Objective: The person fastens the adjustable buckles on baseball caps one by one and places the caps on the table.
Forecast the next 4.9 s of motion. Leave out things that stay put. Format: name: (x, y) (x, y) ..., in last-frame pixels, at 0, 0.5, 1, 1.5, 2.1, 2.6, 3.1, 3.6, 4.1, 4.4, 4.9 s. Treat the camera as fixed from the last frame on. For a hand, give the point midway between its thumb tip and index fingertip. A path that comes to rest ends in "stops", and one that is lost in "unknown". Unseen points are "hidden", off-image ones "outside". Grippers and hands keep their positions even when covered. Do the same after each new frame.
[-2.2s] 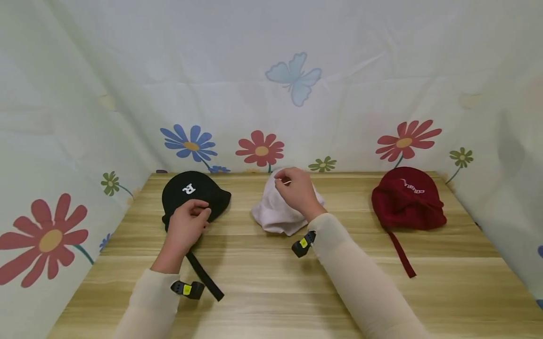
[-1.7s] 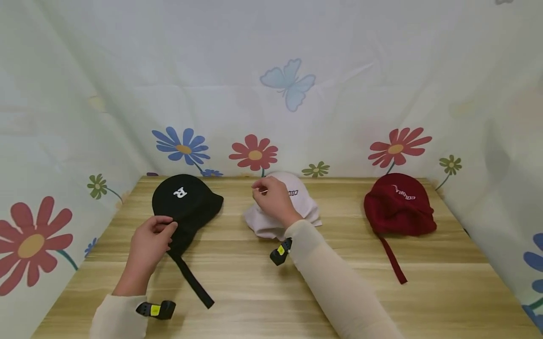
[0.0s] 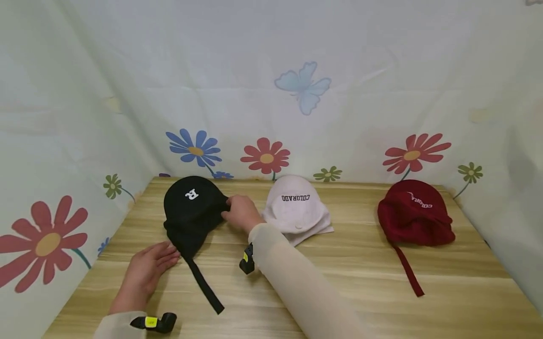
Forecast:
black baseball cap with white R logo: (194, 210) (193, 210) (190, 212) (193, 208) (194, 208) (194, 207) (193, 205) (191, 200) (188, 196) stops
left hand: (164, 240) (169, 234) (167, 229) (167, 225) (167, 226) (166, 225) (161, 226) (162, 226) (164, 219) stops
right hand: (220, 206) (214, 207) (213, 205) (216, 224) (202, 238) (210, 235) (214, 222) (220, 213) (222, 207) stops

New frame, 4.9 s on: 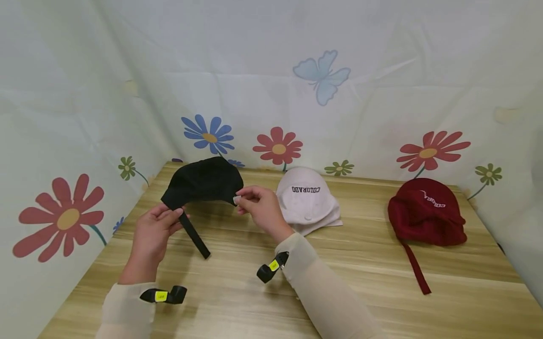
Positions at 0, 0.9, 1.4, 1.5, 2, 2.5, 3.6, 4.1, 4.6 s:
black baseball cap with white R logo: (204, 182) (209, 179) (210, 179) (210, 179) (211, 177) (210, 180) (214, 182) (213, 187) (213, 189)
left hand: (180, 206) (185, 208) (183, 206) (184, 206) (186, 200) (182, 198) (185, 199) (191, 200) (193, 200)
right hand: (232, 196) (233, 194) (234, 192) (234, 192) (233, 194) (235, 195) (232, 205) (231, 210) (231, 212)

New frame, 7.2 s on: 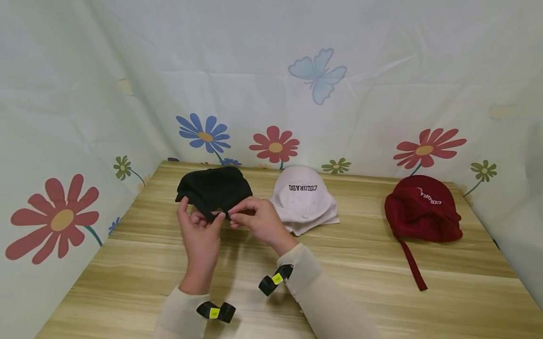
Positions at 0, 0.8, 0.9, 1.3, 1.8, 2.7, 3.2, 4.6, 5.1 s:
right hand: (226, 215) (231, 209) (232, 210) (233, 214) stops

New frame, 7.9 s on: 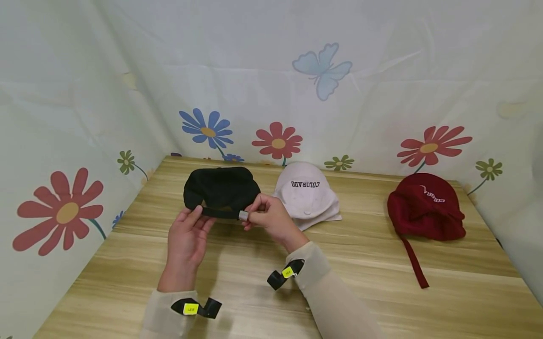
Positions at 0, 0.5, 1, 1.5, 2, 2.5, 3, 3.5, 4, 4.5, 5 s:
right hand: (245, 213) (242, 213) (242, 214) (246, 214) (237, 213) (236, 213) (235, 215) (235, 215) (238, 216) (238, 217) (234, 216)

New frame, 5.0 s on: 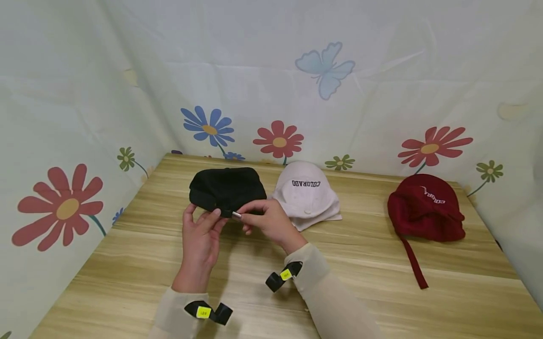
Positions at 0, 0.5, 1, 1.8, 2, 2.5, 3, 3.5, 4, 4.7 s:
black baseball cap with white R logo: (227, 190) (228, 191) (226, 191) (221, 191) (220, 191) (219, 193) (219, 194) (218, 199) (217, 203) (224, 194)
left hand: (207, 202) (209, 203) (207, 202) (200, 202) (199, 202) (198, 203) (196, 204) (194, 206) (177, 201) (186, 200)
right hand: (234, 215) (234, 214) (233, 214) (239, 210) (250, 202) (259, 194) (249, 193) (247, 199) (248, 198) (253, 188)

